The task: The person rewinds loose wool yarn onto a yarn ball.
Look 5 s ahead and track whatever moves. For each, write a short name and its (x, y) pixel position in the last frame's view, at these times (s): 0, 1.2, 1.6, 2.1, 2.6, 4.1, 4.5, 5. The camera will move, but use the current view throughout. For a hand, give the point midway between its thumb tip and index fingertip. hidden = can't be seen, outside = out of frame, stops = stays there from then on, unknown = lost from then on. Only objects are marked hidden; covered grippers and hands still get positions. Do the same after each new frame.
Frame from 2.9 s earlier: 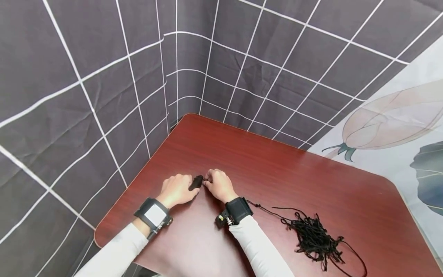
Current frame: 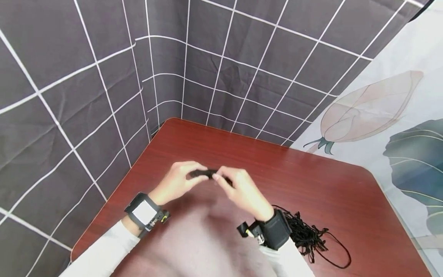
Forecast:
black yarn ball: (204, 173) (201, 158) (221, 185) (222, 199) (210, 186) (221, 200) (207, 161) (214, 171)
left hand: (212, 177) (206, 165) (218, 183) (219, 192) (219, 190) (217, 194) (203, 166) (210, 174)

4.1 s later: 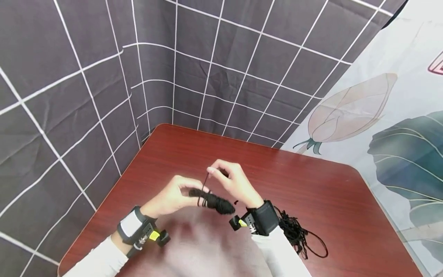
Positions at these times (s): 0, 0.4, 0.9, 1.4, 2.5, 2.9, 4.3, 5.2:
black yarn ball: (213, 202) (197, 165) (204, 174) (208, 196) (194, 169) (210, 187) (202, 187) (198, 162)
left hand: (209, 197) (194, 170) (200, 177) (202, 190) (195, 173) (204, 184) (197, 184) (192, 167)
right hand: (208, 177) (203, 198) (210, 178) (217, 173) (207, 191) (210, 176) (204, 178) (196, 195)

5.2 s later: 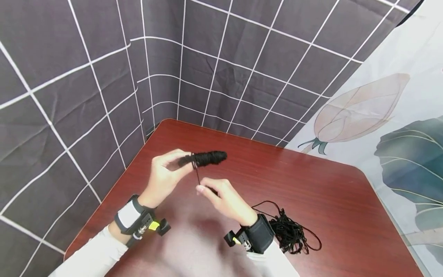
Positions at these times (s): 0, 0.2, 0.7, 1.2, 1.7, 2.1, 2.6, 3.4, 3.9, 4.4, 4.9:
black yarn ball: (204, 159) (195, 163) (204, 160) (204, 203) (187, 166) (195, 163) (208, 199) (211, 192) (209, 204) (199, 162) (213, 175)
loose black yarn: (288, 231) (289, 231) (280, 229) (291, 229) (293, 225) (285, 232) (294, 226) (286, 230) (289, 222) (280, 228) (279, 228)
left hand: (198, 164) (196, 167) (198, 165) (198, 195) (187, 169) (190, 167) (202, 191) (205, 186) (204, 193) (199, 167) (207, 177)
right hand: (201, 192) (206, 191) (203, 189) (217, 173) (216, 187) (211, 187) (225, 170) (221, 179) (227, 181) (215, 196) (214, 191)

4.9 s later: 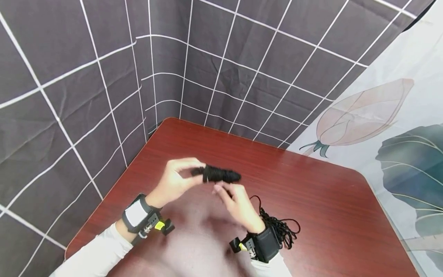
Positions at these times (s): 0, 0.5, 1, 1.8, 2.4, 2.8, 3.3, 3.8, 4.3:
black yarn ball: (217, 175) (217, 212) (206, 179) (214, 193) (205, 175) (211, 169) (209, 174) (206, 179) (204, 168)
loose black yarn: (282, 230) (290, 233) (282, 230) (291, 233) (291, 232) (284, 230) (294, 231) (291, 230) (283, 230)
left hand: (210, 177) (212, 201) (207, 180) (211, 189) (204, 176) (205, 172) unknown
right hand: (217, 191) (224, 178) (212, 193) (218, 180) (220, 187) (218, 187) (229, 173) (222, 185) (213, 193)

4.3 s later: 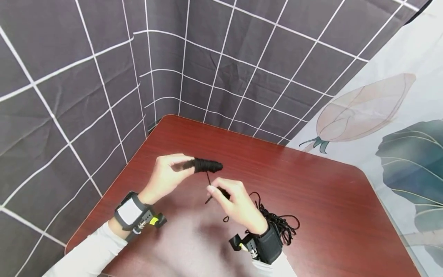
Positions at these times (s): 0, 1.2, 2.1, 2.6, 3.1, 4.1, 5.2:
black yarn ball: (203, 165) (203, 164) (211, 201) (205, 179) (203, 162) (211, 189) (213, 195)
loose black yarn: (282, 227) (279, 225) (294, 226) (289, 228) (283, 229) (285, 228) (290, 226)
left hand: (200, 169) (199, 167) (204, 189) (203, 180) (200, 167) (204, 183) (206, 185)
right hand: (212, 190) (210, 192) (225, 179) (217, 186) (209, 192) (219, 181) (223, 179)

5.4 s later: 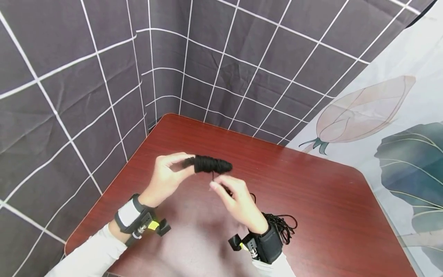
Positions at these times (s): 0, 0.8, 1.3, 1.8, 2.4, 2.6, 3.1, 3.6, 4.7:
black yarn ball: (208, 164) (200, 163) (204, 165) (210, 186) (212, 191) (206, 161) (213, 192) (209, 192) (206, 163)
left hand: (202, 168) (199, 167) (198, 167) (205, 182) (205, 184) (200, 166) (206, 186) (205, 189) (200, 167)
right hand: (215, 187) (213, 191) (213, 189) (223, 180) (224, 179) (214, 187) (214, 181) (222, 178) (216, 199)

